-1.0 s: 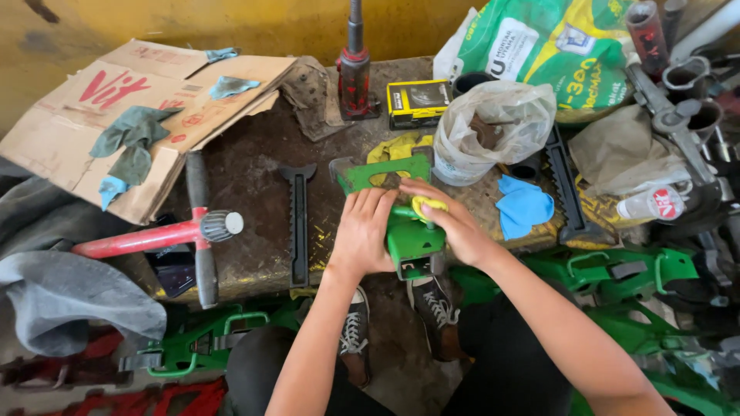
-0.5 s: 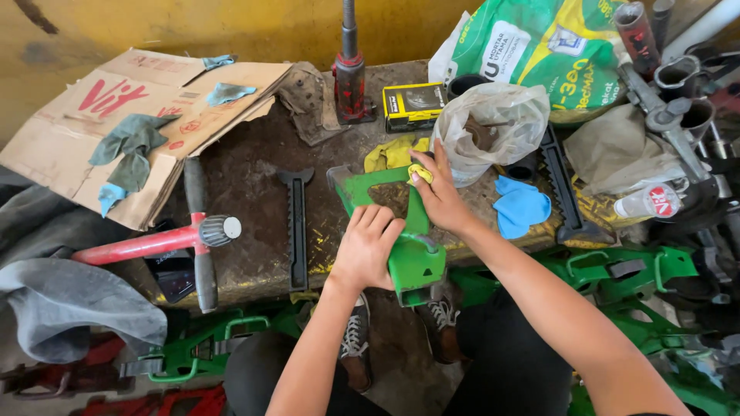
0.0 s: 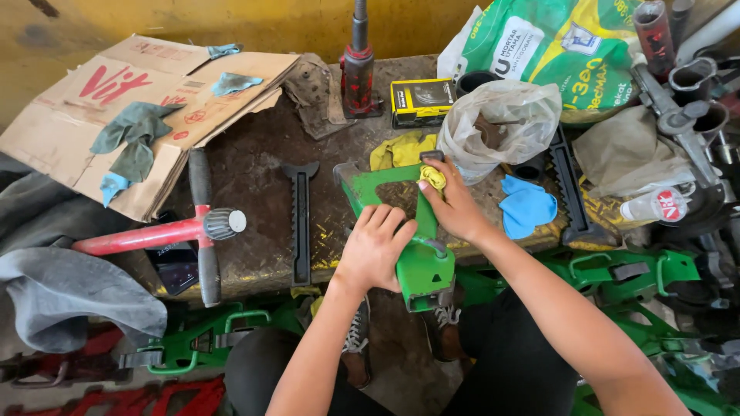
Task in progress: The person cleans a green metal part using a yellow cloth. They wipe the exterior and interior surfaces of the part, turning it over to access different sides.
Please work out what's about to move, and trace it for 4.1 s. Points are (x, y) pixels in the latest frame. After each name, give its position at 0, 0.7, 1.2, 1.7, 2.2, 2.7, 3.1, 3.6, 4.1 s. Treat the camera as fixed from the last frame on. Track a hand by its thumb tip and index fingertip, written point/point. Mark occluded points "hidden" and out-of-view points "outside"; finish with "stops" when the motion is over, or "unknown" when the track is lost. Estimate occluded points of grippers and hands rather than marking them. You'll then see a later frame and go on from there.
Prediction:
small yellow cloth: (432, 177) (444, 174) (428, 176) (419, 177) (415, 176) (400, 182) (348, 191) (355, 206) (371, 193)
left hand: (414, 271)/(413, 225) (412, 274)/(412, 229) (415, 274)/(412, 229) (413, 279)/(413, 235) (410, 282)/(413, 240) (410, 281)/(409, 241) (412, 280)/(410, 242) (420, 261)/(400, 214) (405, 238)/(382, 198)
right hand: (424, 186)/(427, 161) (435, 182)/(440, 159) (433, 180)/(421, 160) (412, 178)/(408, 164) (422, 187)/(413, 165) (412, 191)/(396, 171) (360, 198)/(342, 181) (375, 203)/(356, 197) (380, 213)/(374, 194)

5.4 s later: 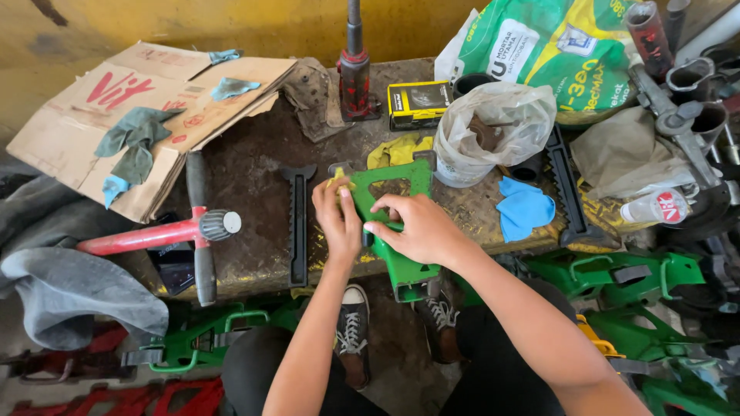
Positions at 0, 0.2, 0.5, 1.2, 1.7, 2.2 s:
small yellow cloth: (340, 181) (349, 194) (357, 192) (347, 184) (348, 183) (342, 166)
left hand: (343, 190)/(343, 180) (346, 184)/(345, 177) (352, 192)/(358, 170) (348, 199)/(344, 188) (345, 203)/(347, 189) (338, 189)/(343, 177)

